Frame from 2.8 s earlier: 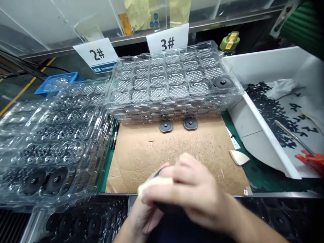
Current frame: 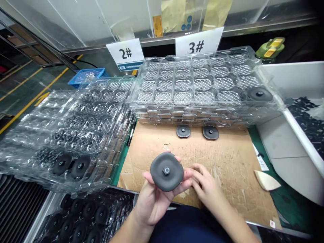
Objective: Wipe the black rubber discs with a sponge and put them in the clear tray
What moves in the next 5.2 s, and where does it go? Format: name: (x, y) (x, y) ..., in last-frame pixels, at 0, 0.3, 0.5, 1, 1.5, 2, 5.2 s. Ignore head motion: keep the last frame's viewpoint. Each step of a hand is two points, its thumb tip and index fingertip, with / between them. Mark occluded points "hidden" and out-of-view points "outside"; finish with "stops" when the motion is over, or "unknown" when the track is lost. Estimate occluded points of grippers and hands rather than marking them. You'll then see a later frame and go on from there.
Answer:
black rubber disc: (167, 171) (180, 176) (182, 179) (181, 199) (189, 205) (201, 204) hidden
left hand: (148, 172)/(164, 152) (187, 192)/(157, 159) (189, 196)/(165, 159) (194, 230)/(163, 156) outside/(178, 158) outside/(196, 158) unknown
right hand: (192, 178)/(185, 171) (201, 178)/(194, 169) (202, 184)/(197, 174) (192, 214)/(184, 201) (206, 227)/(203, 216) (222, 219)/(219, 214) outside

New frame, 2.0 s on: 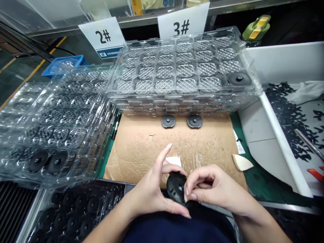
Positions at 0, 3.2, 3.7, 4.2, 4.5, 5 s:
black rubber disc: (178, 188) hidden (21, 157) stops
black rubber disc: hidden hidden (218, 188) (153, 221) (128, 203) (129, 181)
cream wedge sponge: (174, 163) (174, 163) (174, 163) (174, 163) (172, 164) (164, 166)
right hand: (188, 200)/(186, 196) outside (225, 217)/(194, 168) (147, 235)/(140, 198) (175, 174)/(172, 159) (167, 168)/(162, 163)

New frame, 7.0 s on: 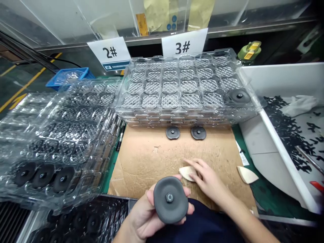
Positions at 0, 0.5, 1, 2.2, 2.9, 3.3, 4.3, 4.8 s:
black rubber disc: (170, 199) (169, 186) (164, 186) (160, 203) (163, 203) (153, 193) (156, 191) (162, 200)
cream wedge sponge: (187, 173) (188, 167) (169, 213) (190, 179) (188, 188) (186, 197) (150, 212) (182, 193)
left hand: (159, 193)/(179, 179) (154, 190)/(168, 173) (162, 196)/(163, 171) (139, 223)/(159, 182) (148, 216)/(160, 183) (145, 212)/(146, 177) (154, 206)/(153, 178) (156, 223)/(154, 182)
right hand: (193, 171)/(185, 161) (189, 173)/(182, 163) (176, 218)/(161, 203) (192, 181)/(184, 170) (181, 203)/(159, 198) (195, 211)/(183, 197) (168, 232)/(147, 218) (188, 210)/(171, 195)

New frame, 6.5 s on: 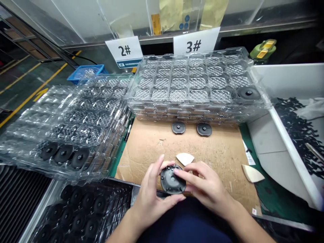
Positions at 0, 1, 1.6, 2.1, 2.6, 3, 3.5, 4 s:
black rubber disc: (173, 179) (226, 93) (222, 93) stops
black rubber disc: hidden outside outside outside outside (218, 189) (194, 179) (175, 170)
left hand: (178, 195)/(163, 159) (239, 81)/(232, 88) (151, 157)/(158, 148) unknown
right hand: (187, 186)/(177, 173) (175, 145)/(176, 148) (176, 144)/(176, 144) (184, 142)/(187, 142) outside (226, 223)/(197, 176) unknown

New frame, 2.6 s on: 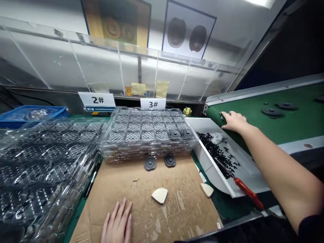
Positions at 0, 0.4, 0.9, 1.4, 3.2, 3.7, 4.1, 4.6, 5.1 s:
black rubber disc: (224, 118) (189, 210) (171, 210) (154, 210) hidden (148, 217) (142, 217) (156, 215) (152, 211)
cream wedge sponge: (160, 196) (160, 196) (160, 196) (160, 196) (151, 187) (168, 196) (135, 199) (180, 201) (154, 210)
left hand: (128, 220)/(131, 204) (135, 215)/(137, 201) (179, 225)/(183, 203) (153, 212)/(148, 194) unknown
right hand: (219, 119)/(221, 111) (196, 228)/(172, 200) unknown

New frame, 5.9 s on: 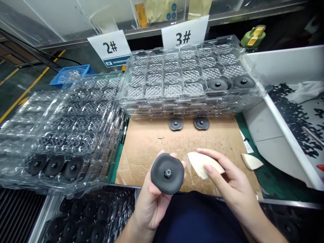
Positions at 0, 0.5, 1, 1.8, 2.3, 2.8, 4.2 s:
black rubber disc: (168, 173) (168, 173) (166, 171) (159, 167) (164, 166) (168, 165) (170, 169)
cream wedge sponge: (204, 165) (193, 162) (190, 161) (163, 182) (185, 167) (201, 163) (199, 171)
left hand: (156, 185)/(162, 155) (153, 180)/(161, 156) (146, 174)/(158, 153) (161, 172)/(152, 152) (152, 172)/(155, 149) (151, 167)/(158, 146) (154, 174)/(168, 153)
right hand: (205, 166)/(198, 153) (198, 164)/(193, 155) (193, 164)/(188, 156) (165, 177)/(149, 168) (190, 167)/(181, 157) (203, 162)/(199, 150) (200, 170)/(193, 161)

